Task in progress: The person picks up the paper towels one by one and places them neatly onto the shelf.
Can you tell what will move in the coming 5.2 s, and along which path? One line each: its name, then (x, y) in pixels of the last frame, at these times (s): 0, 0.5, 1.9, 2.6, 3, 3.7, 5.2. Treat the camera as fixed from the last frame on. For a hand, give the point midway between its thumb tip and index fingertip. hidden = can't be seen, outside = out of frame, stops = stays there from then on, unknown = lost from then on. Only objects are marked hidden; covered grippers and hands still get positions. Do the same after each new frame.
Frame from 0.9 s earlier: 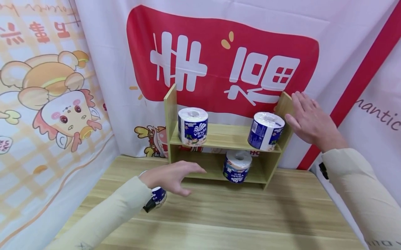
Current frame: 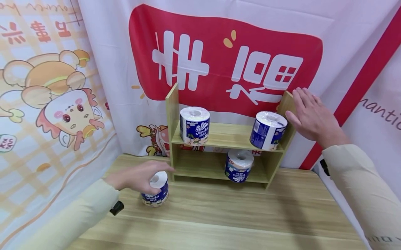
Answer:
left hand: (165, 181) (153, 183) (150, 189) (151, 191) (151, 190) (151, 188) (157, 188)

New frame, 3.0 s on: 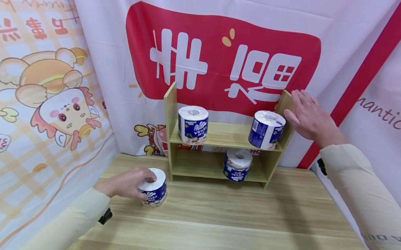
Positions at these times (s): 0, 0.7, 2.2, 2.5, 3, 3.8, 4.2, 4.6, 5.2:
blue-wrapped paper roll with upright logo: (152, 187) (153, 187) (157, 190) (160, 190) (164, 189) (174, 189) (178, 189) (183, 188) (192, 186)
left hand: (149, 190) (150, 188) (155, 188) (157, 189) (162, 188) (170, 188) (175, 187) (180, 187) (190, 186)

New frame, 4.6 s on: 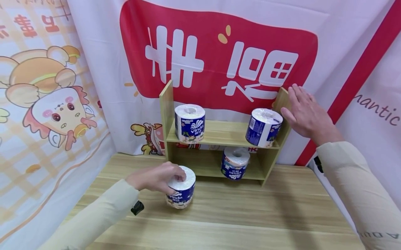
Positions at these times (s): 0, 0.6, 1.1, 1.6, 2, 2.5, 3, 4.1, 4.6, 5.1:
blue-wrapped paper roll with upright logo: (180, 187) (189, 186) (193, 183) (198, 180) (202, 176) (205, 172) (209, 167) (209, 164) stops
left hand: (177, 187) (187, 185) (191, 182) (196, 179) (201, 175) (205, 170) (209, 166) (209, 163) stops

